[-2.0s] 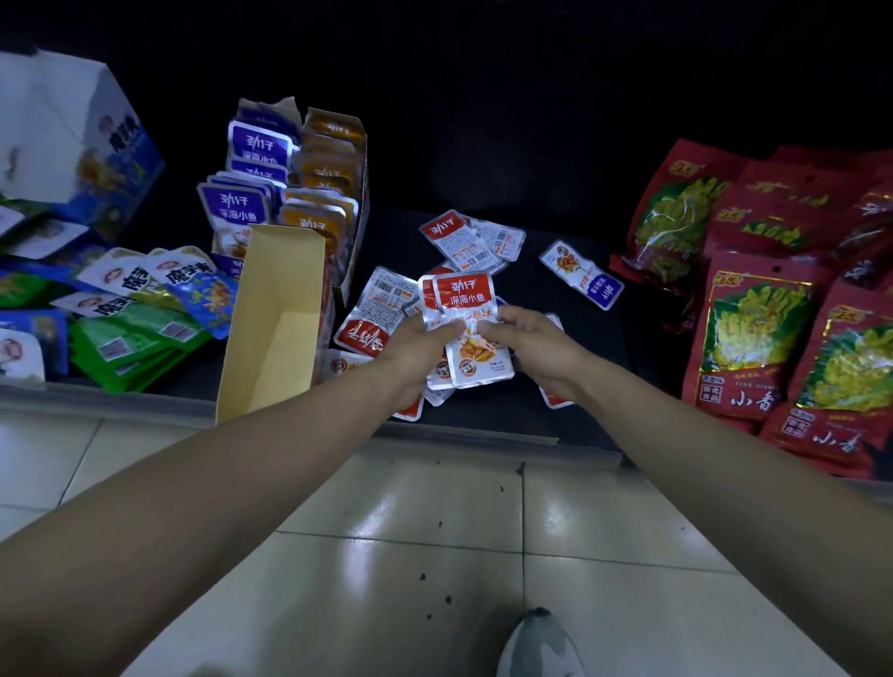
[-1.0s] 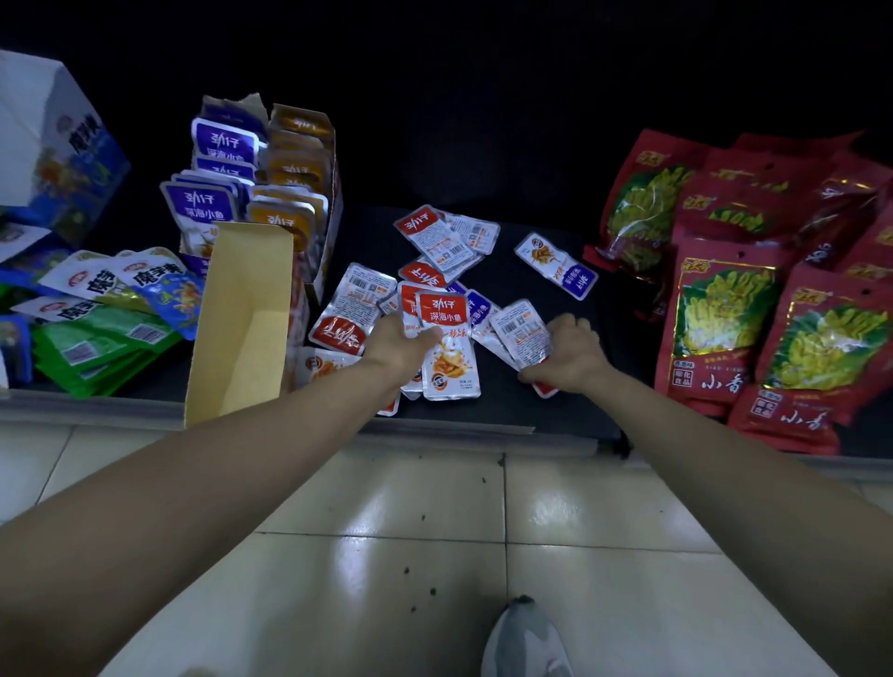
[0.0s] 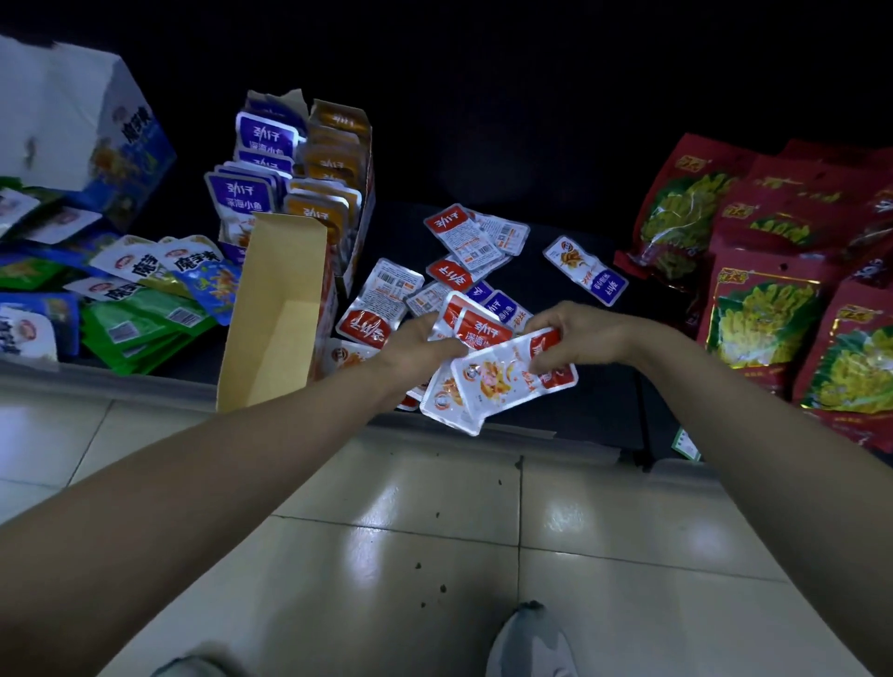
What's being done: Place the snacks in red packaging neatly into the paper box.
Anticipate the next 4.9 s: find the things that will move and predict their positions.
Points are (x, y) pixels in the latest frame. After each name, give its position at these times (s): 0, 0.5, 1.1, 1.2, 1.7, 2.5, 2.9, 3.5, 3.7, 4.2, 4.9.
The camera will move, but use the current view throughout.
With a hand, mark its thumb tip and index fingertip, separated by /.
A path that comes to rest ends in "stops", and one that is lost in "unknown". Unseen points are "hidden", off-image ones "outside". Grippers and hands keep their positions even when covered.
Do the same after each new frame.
stack of red snack packets: (460, 363) (423, 414) (398, 424) (399, 423) (403, 395) (444, 363) (443, 366) (392, 347) (392, 345) (419, 332) (461, 361)
red and white snack packet: (505, 373) (419, 397) (398, 406) (400, 405) (405, 380) (452, 350) hidden hidden hidden hidden hidden
red and white snack packet: (360, 367) (360, 367) (360, 367) (360, 367) (497, 366) (516, 369) (471, 372) (410, 334) (406, 333) (430, 318) hidden
red and white snack packet: (380, 303) (380, 303) (431, 291) (432, 289) (421, 290) (421, 290) (421, 290) (457, 308) (459, 319) (487, 333) (491, 353)
red and white snack packet: hidden hidden hidden (573, 366) (573, 366) (573, 366) (573, 366) (573, 366) (573, 366) (573, 366) (561, 349)
left hand: (464, 345)/(468, 331) (424, 391)/(403, 381) (400, 394)/(388, 393) (402, 392)/(388, 392) (408, 369)/(390, 369) (446, 343)/(441, 332) (467, 357)/(454, 349) (400, 336)/(382, 334) (395, 333)/(379, 334) (421, 320)/(405, 319) (473, 353)/(470, 348)
right hand: (530, 373)/(517, 354) (430, 311)/(411, 305) (453, 345)/(450, 349) (452, 370)/(430, 347) (493, 378)/(477, 324) (523, 364)/(507, 346) (475, 359)/(465, 313) (464, 327)/(479, 323) (466, 350)/(479, 327) (506, 324)/(490, 313) (483, 324)/(499, 288)

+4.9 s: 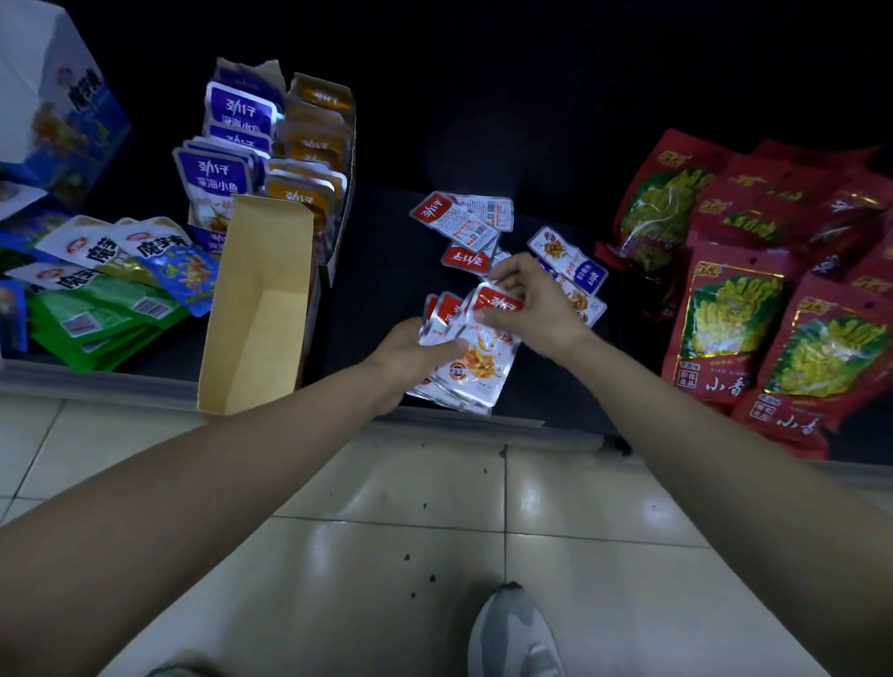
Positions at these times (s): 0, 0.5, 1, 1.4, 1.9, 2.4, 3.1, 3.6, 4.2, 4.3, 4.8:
stack of red snack packets: (452, 353) (440, 330) (427, 292) (260, 238) (188, 240) (200, 254) (203, 300) (292, 252) (274, 282) (277, 284) (266, 296)
red and white snack packet: (483, 345) (455, 321) (441, 282) hidden hidden hidden hidden hidden hidden hidden hidden
red and white snack packet: (565, 343) (553, 336) (522, 254) (217, 202) outside outside (38, 293) (233, 255) (241, 298) (250, 298) (248, 307)
red cardboard display box: (261, 307) (261, 307) (261, 307) (261, 307) (261, 307) (261, 307) (261, 307) (280, 325) (279, 330) (280, 331) (268, 331)
left hand: (465, 345)/(460, 339) (440, 326)/(429, 320) (426, 289)/(409, 285) (256, 224)/(239, 231) (108, 227)/(176, 255) (147, 235)/(179, 253) (130, 185)/(142, 156) (233, 279)/(235, 265) (239, 284)/(221, 208) (236, 284)/(216, 205) (222, 291)/(210, 204)
right hand: (475, 315)/(491, 279) (543, 367)/(566, 329) (535, 258)/(529, 258) (299, 215)/(323, 212) (189, 234)/(170, 229) (126, 210)/(173, 214) (148, 266)/(158, 258) (256, 239)/(308, 219) (248, 279)/(298, 245) (258, 278)/(296, 243) (258, 272)/(295, 256)

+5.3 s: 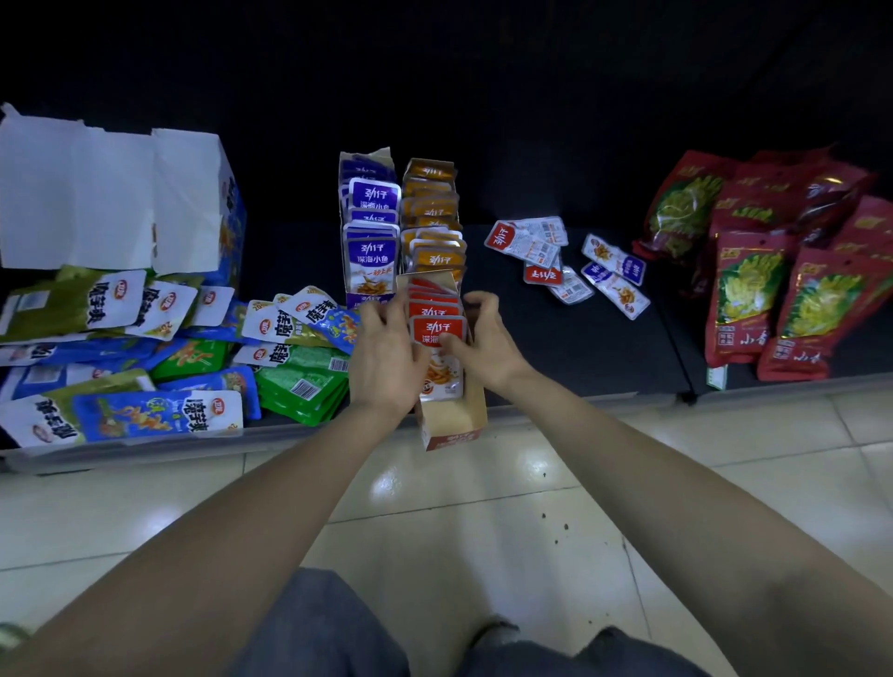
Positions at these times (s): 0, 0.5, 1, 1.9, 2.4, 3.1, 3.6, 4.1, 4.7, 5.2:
red and white snack packet: (568, 286) (568, 286) (566, 280) (568, 306) (568, 327) (544, 326) (537, 342) (520, 346) (532, 353) (519, 356)
red and white snack packet: (544, 269) (544, 269) (544, 269) (563, 342) (576, 364) (608, 337) (587, 329) (589, 321) (542, 351) (525, 355)
red and white snack packet: (522, 243) (522, 243) (522, 243) (540, 291) stops
left hand: (423, 341)/(400, 287) (518, 305)/(526, 291) (530, 342)/(520, 304) (542, 328)/(536, 317) (564, 354)/(548, 318) (534, 335)/(535, 323) (534, 360)/(527, 334) (517, 355)/(510, 339) (531, 351)/(525, 343) (517, 351)/(504, 321)
right hand: (440, 334)/(464, 298) (541, 324)/(544, 304) (548, 315)/(544, 271) (569, 339)/(566, 322) (578, 348)/(587, 309) (628, 320)/(628, 319) (601, 339)/(603, 327) (583, 336)/(594, 327) (559, 351)/(556, 334) (559, 317)/(550, 288)

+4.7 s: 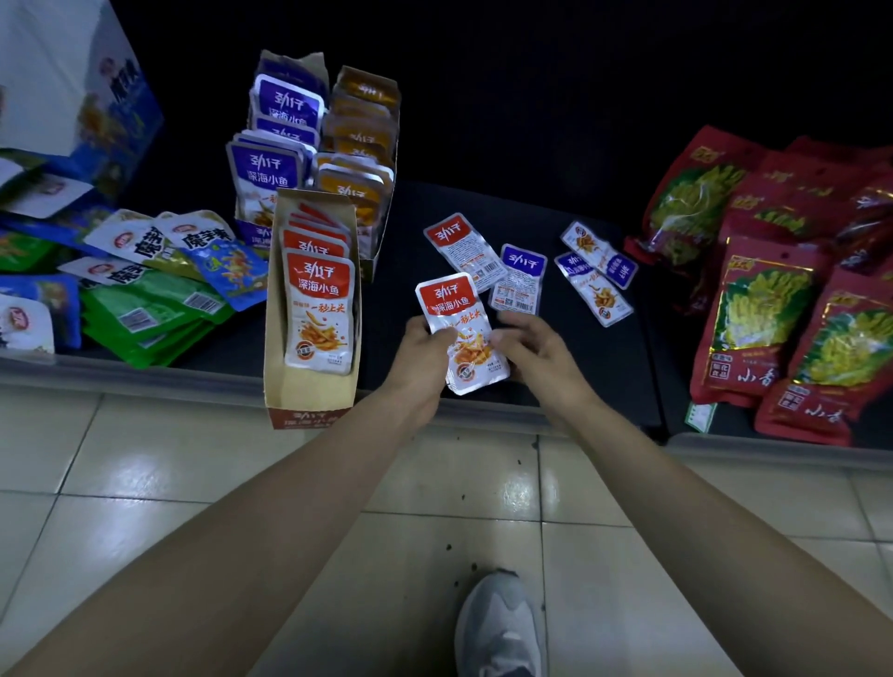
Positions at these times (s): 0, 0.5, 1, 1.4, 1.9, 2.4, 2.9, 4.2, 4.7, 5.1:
red and white snack packet: (459, 338) (443, 339) (444, 334) (455, 330) (463, 314) hidden hidden hidden hidden hidden
red and white snack packet: (463, 332) (444, 335) (446, 332) (458, 328) (467, 313) hidden hidden hidden hidden hidden
red and white snack packet: (465, 251) (465, 251) (501, 289) (522, 284) (469, 309) (323, 291) (300, 299) (461, 250) (420, 212) (420, 215)
red cardboard display box: (314, 311) (314, 311) (314, 311) (314, 311) (314, 311) (322, 321) (317, 322) (458, 251) (423, 201) (420, 196)
purple and white snack packet: (518, 282) (518, 282) (518, 282) (518, 282) (518, 282) (518, 282) (518, 282) (518, 282) (518, 282) (558, 330)
left hand: (454, 333)/(452, 323) (438, 330)/(430, 290) (440, 327)/(438, 295) (444, 327)/(448, 285) (458, 307)/(425, 240) (289, 313)/(272, 253) (282, 319)/(265, 248) (381, 279)/(375, 246) (370, 301)/(375, 242) (450, 312)/(464, 291)
right hand: (489, 338)/(493, 319) (505, 301)/(500, 264) (491, 325)/(509, 298) (536, 302)/(533, 294) (464, 300)/(459, 282) (323, 286)/(337, 274) (303, 294)/(318, 274) (486, 272)/(478, 258) (440, 205)/(452, 186) (546, 283)/(564, 251)

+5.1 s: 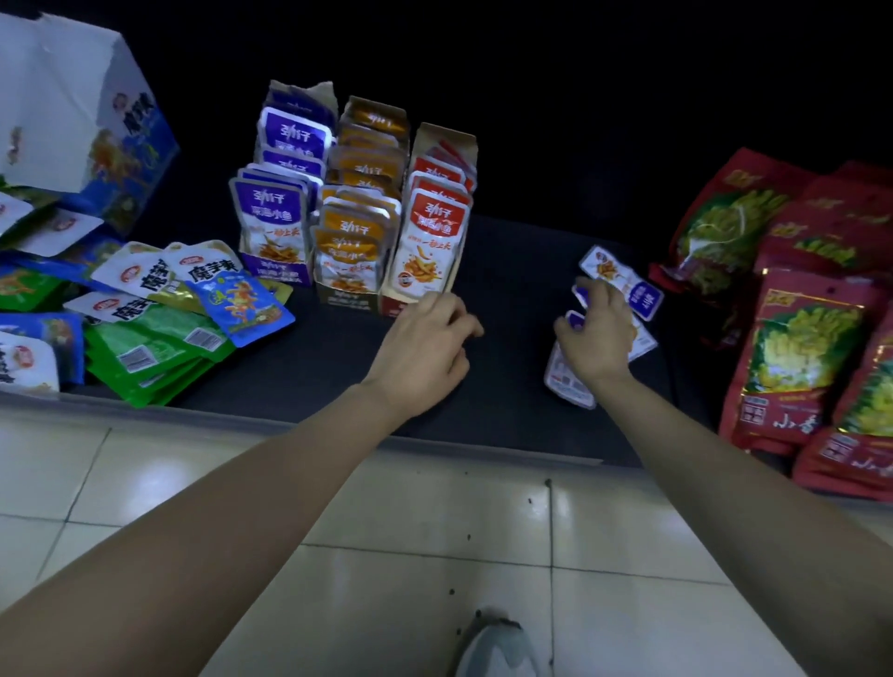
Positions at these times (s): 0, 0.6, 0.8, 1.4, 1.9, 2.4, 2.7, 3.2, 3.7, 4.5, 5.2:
purple and white snack packet: (573, 363) (558, 389) (552, 383) (536, 336) (498, 367) (434, 384) (464, 383) (484, 362) (485, 369) (436, 375) hidden
purple and white snack packet: (621, 324) (565, 327) (566, 338) (584, 348) (561, 357) (549, 353) (489, 367) (491, 367) (486, 373) (441, 362) hidden
purple and white snack packet: (622, 282) (622, 282) (622, 282) (622, 282) (622, 282) (622, 282) (622, 282) (621, 279) (576, 349) (446, 351) (354, 251)
left hand: (455, 350)/(471, 327) (545, 400)/(538, 330) (533, 388)/(513, 316) (525, 342)/(534, 343) (486, 345)/(501, 344) (432, 358)/(447, 353) (485, 337)/(490, 349) (497, 346)/(490, 338) (493, 349)/(490, 339) (434, 309)/(454, 318) (285, 280)/(290, 279)
right hand: (560, 315)/(580, 281) (570, 340)/(576, 307) (559, 352)/(577, 323) (585, 300)/(570, 317) (559, 383)/(567, 345) (548, 364)/(558, 353) (501, 377)/(500, 365) (576, 319)/(609, 281) (563, 351)/(602, 312) (437, 378)/(452, 339) (341, 266)/(342, 246)

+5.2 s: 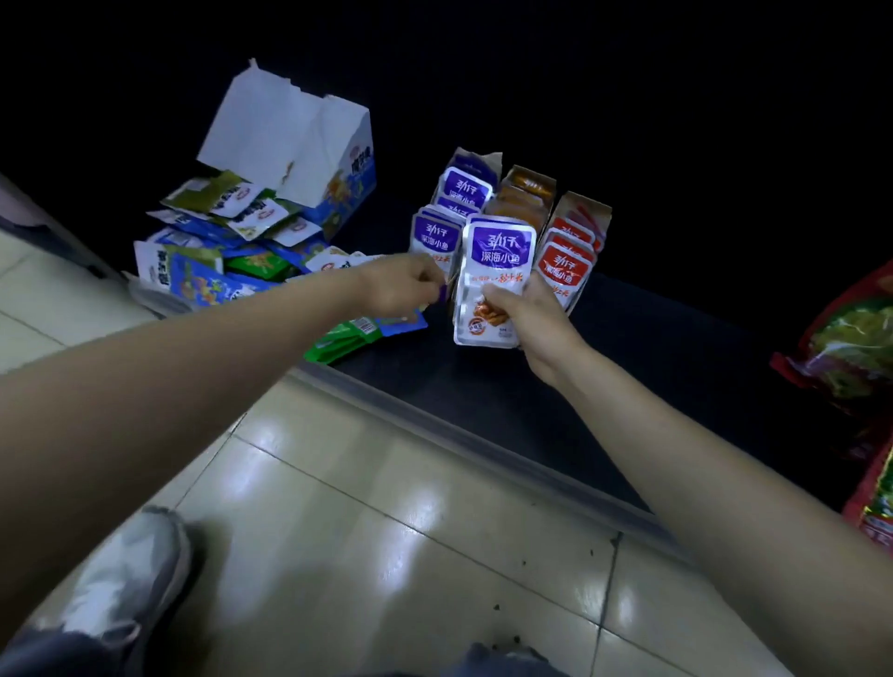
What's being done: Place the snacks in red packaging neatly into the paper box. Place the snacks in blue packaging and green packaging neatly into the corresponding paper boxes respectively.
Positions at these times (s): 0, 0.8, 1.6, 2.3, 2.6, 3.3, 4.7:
purple and white snack packet: (493, 281) (446, 225) (433, 241) (430, 228) (437, 229) (438, 218) (413, 212)
left hand: (437, 292)/(439, 293) (410, 249)/(417, 238) (412, 238)/(406, 219) (413, 247)/(409, 173) (411, 230)/(416, 178) (406, 244)/(405, 186) (361, 231)/(377, 222)
right hand: (481, 290)/(484, 275) (437, 234)/(457, 226) (439, 248)/(458, 227) (445, 244)/(452, 226) (444, 240)/(459, 223) (439, 235)/(463, 202) (388, 237)/(400, 192)

